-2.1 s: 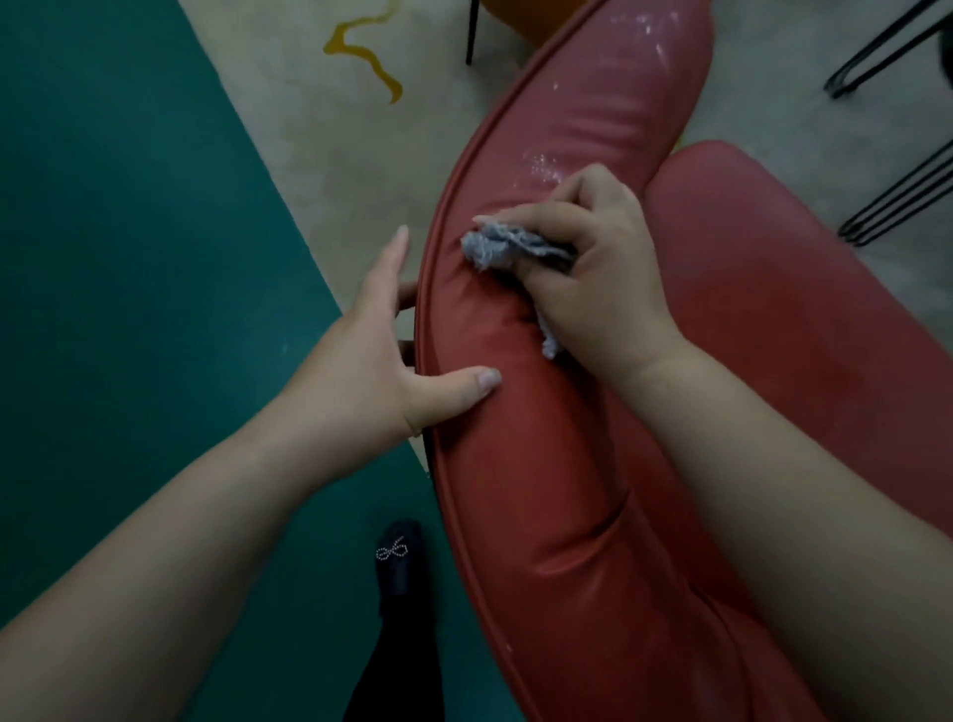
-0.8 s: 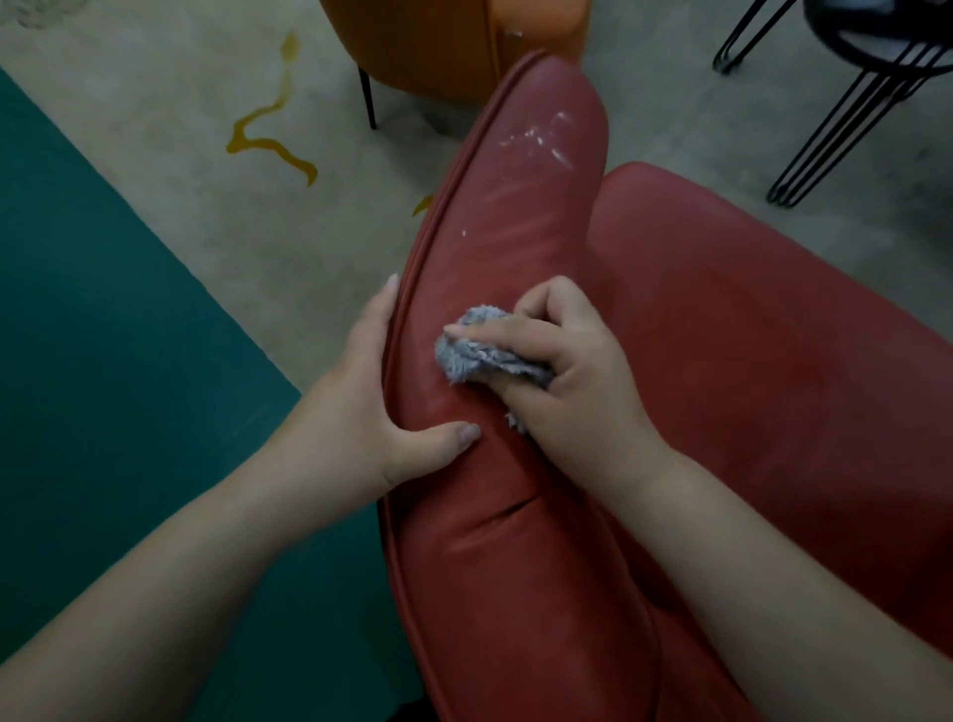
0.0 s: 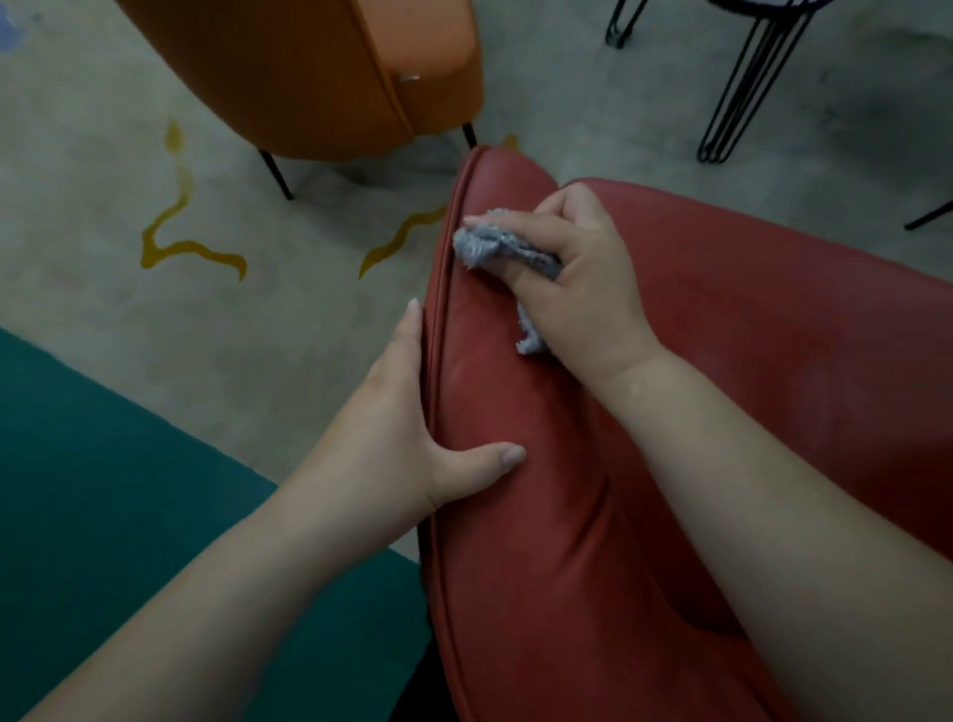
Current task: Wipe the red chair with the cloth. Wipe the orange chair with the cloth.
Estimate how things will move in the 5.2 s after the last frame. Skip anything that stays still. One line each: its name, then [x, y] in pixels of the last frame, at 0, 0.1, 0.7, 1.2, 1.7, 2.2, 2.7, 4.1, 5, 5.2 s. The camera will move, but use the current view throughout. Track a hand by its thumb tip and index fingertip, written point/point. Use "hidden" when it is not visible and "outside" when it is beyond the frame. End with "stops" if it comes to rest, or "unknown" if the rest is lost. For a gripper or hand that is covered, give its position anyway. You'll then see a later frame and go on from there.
gray-blue cleaning cloth: [502, 250] [500, 283] [549, 174] [570, 257] [592, 295] [596, 303] [594, 293] outside outside outside
left hand: [533, 469]/[426, 281] [524, 427]/[436, 254] [541, 335]/[447, 185] [558, 308]/[508, 179] [551, 306]/[508, 180] [551, 307]/[504, 179] [540, 293]/[493, 177] outside outside outside
right hand: [483, 250]/[479, 209] [481, 290]/[476, 237] [526, 167]/[532, 139] [546, 248]/[549, 217] [573, 290]/[574, 263] [578, 297]/[577, 283] [577, 277]/[573, 284] outside outside outside

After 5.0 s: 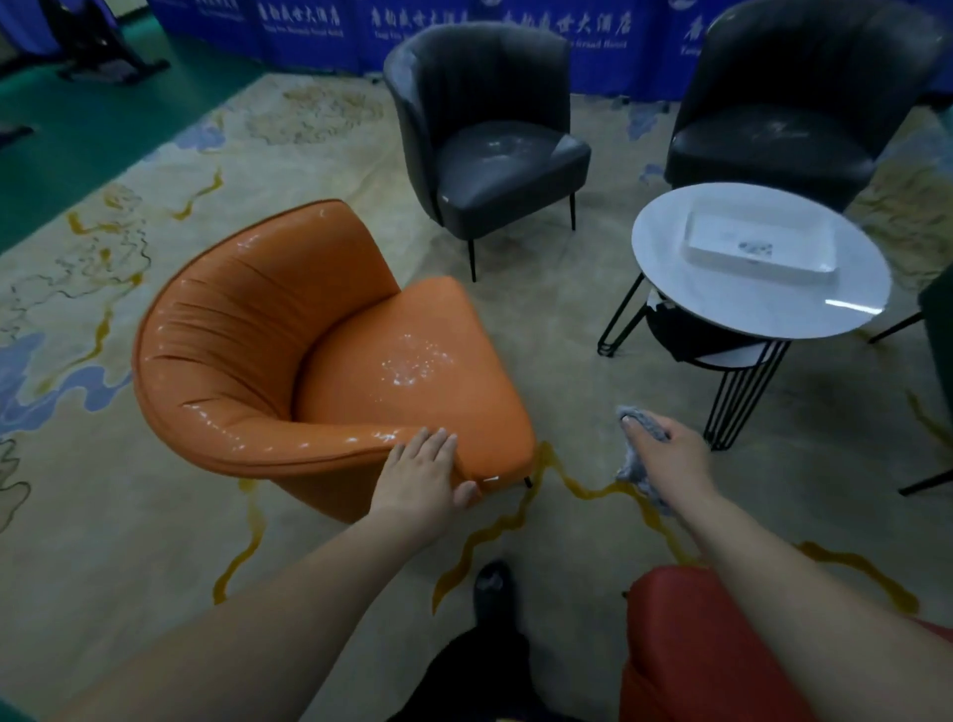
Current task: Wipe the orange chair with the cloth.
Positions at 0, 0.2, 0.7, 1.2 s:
gray-blue cleaning cloth: [637, 444] [629, 380] [550, 246] [455, 207]
left hand: [473, 473]/[453, 424] [476, 413]/[459, 376] [448, 312]/[431, 290] [419, 312]/[383, 309]
right hand: [625, 419]/[621, 413] [622, 355]/[620, 350] [540, 236]/[533, 233] [444, 205]/[438, 209]

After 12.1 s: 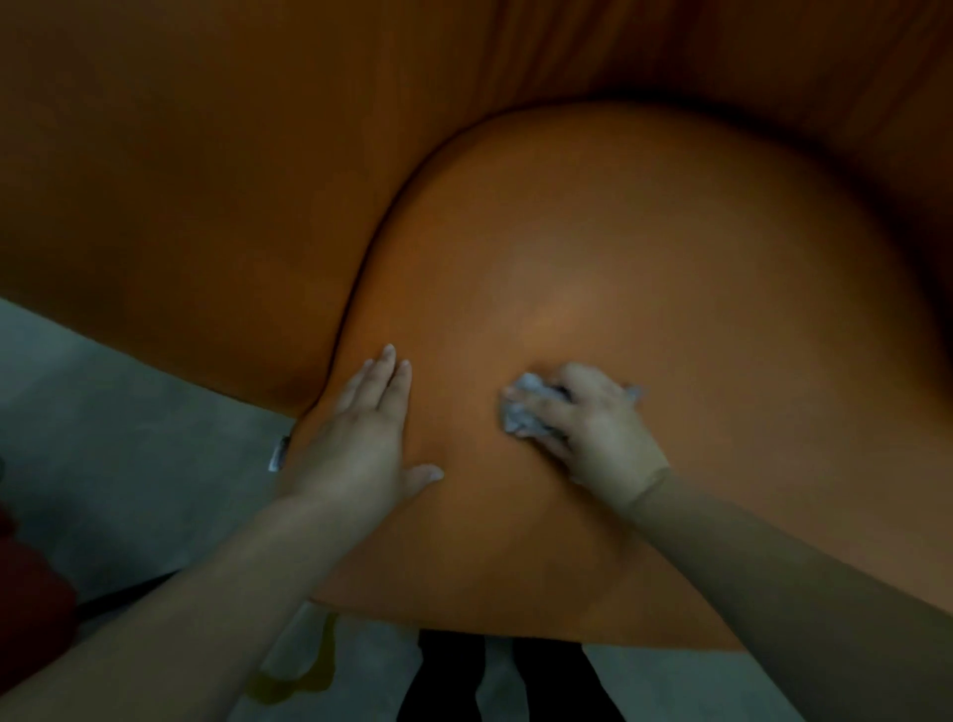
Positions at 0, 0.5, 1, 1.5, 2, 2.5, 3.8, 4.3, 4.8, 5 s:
gray-blue cleaning cloth: hidden [639, 132] outside outside outside outside outside outside outside outside

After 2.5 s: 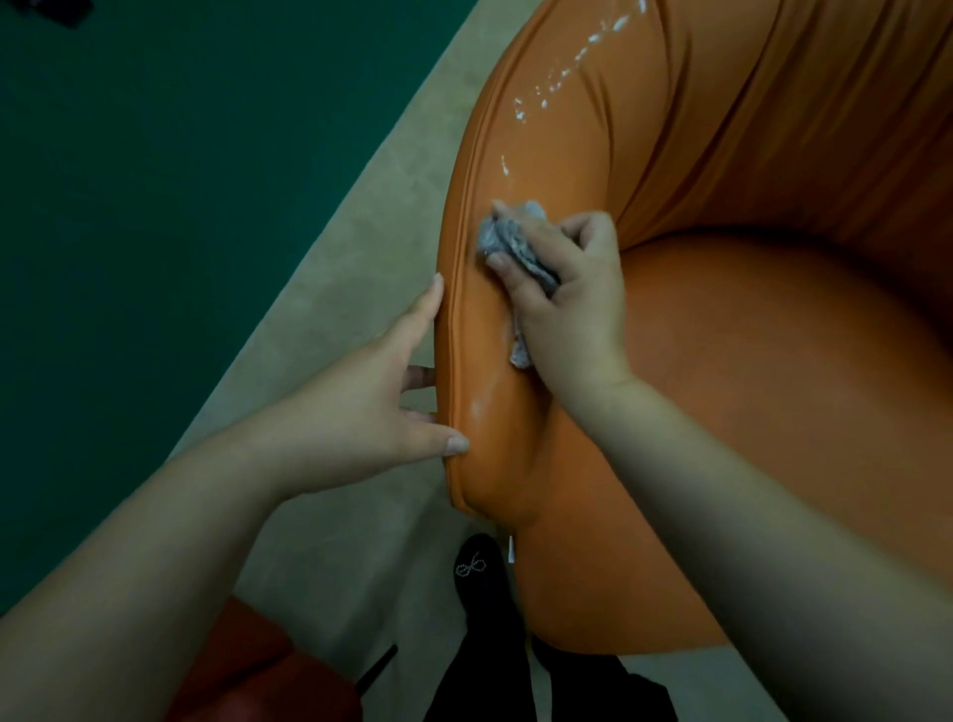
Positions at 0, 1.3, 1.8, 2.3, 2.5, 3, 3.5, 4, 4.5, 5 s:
gray-blue cleaning cloth: [514, 249] [499, 373] [509, 376] [544, 276] [543, 248] [531, 189] [545, 122] [572, 33] outside outside
left hand: [475, 437]/[429, 261] [460, 445]/[434, 287] [454, 419]/[437, 284] [473, 330]/[435, 214] [482, 274]/[458, 161] [486, 211]/[473, 77] [502, 189]/[499, 51] [522, 117]/outside [576, 26]/outside outside
right hand: [497, 248]/[508, 194] [489, 364]/[488, 317] [498, 372]/[495, 344] [517, 267]/[538, 234] [517, 247]/[539, 213] [505, 187]/[528, 158] [516, 117]/[543, 103] [552, 31]/[573, 1] outside outside

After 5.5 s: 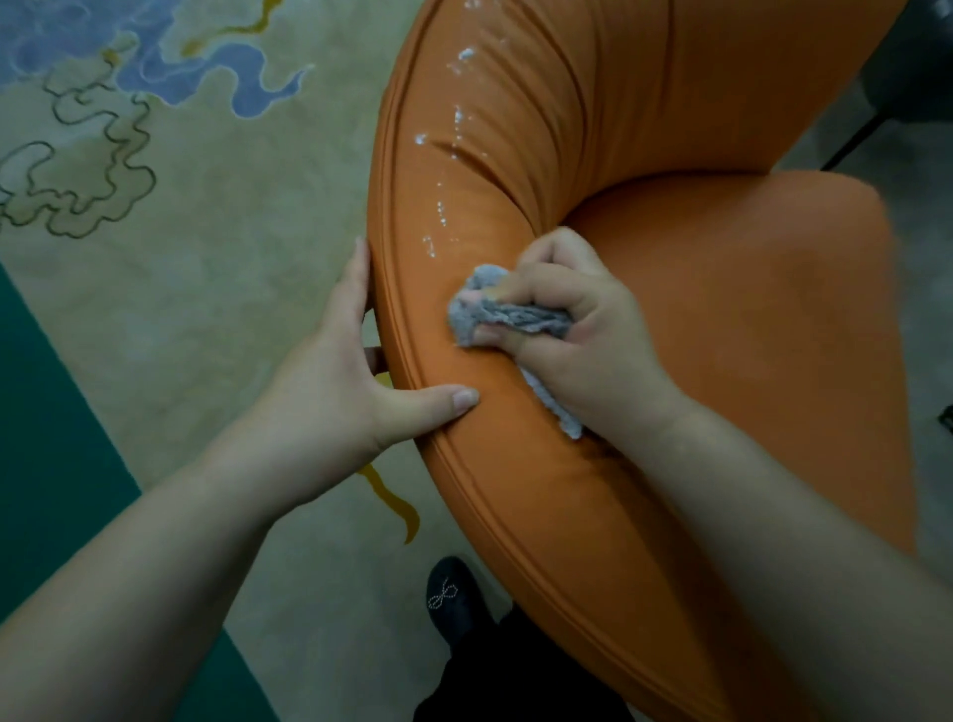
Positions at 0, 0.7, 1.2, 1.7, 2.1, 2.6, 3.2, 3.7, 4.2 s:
gray-blue cleaning cloth: [502, 314] [461, 286] [457, 229] [466, 165] [490, 186] [509, 148] [594, 300] [570, 164] outside
left hand: [479, 408]/[369, 222] [476, 368]/[358, 197] [479, 304]/[361, 147] [476, 259]/[383, 96] [467, 189]/[395, 44] [468, 197]/[395, 46] [486, 299]/[372, 133] [480, 244]/[390, 92] [486, 44]/outside
right hand: [473, 329]/[482, 302] [428, 292]/[429, 266] [430, 238]/[436, 211] [444, 165]/[452, 147] [459, 184]/[469, 181] [484, 153]/[499, 141] [572, 283]/[581, 271] [539, 158]/[556, 138] outside

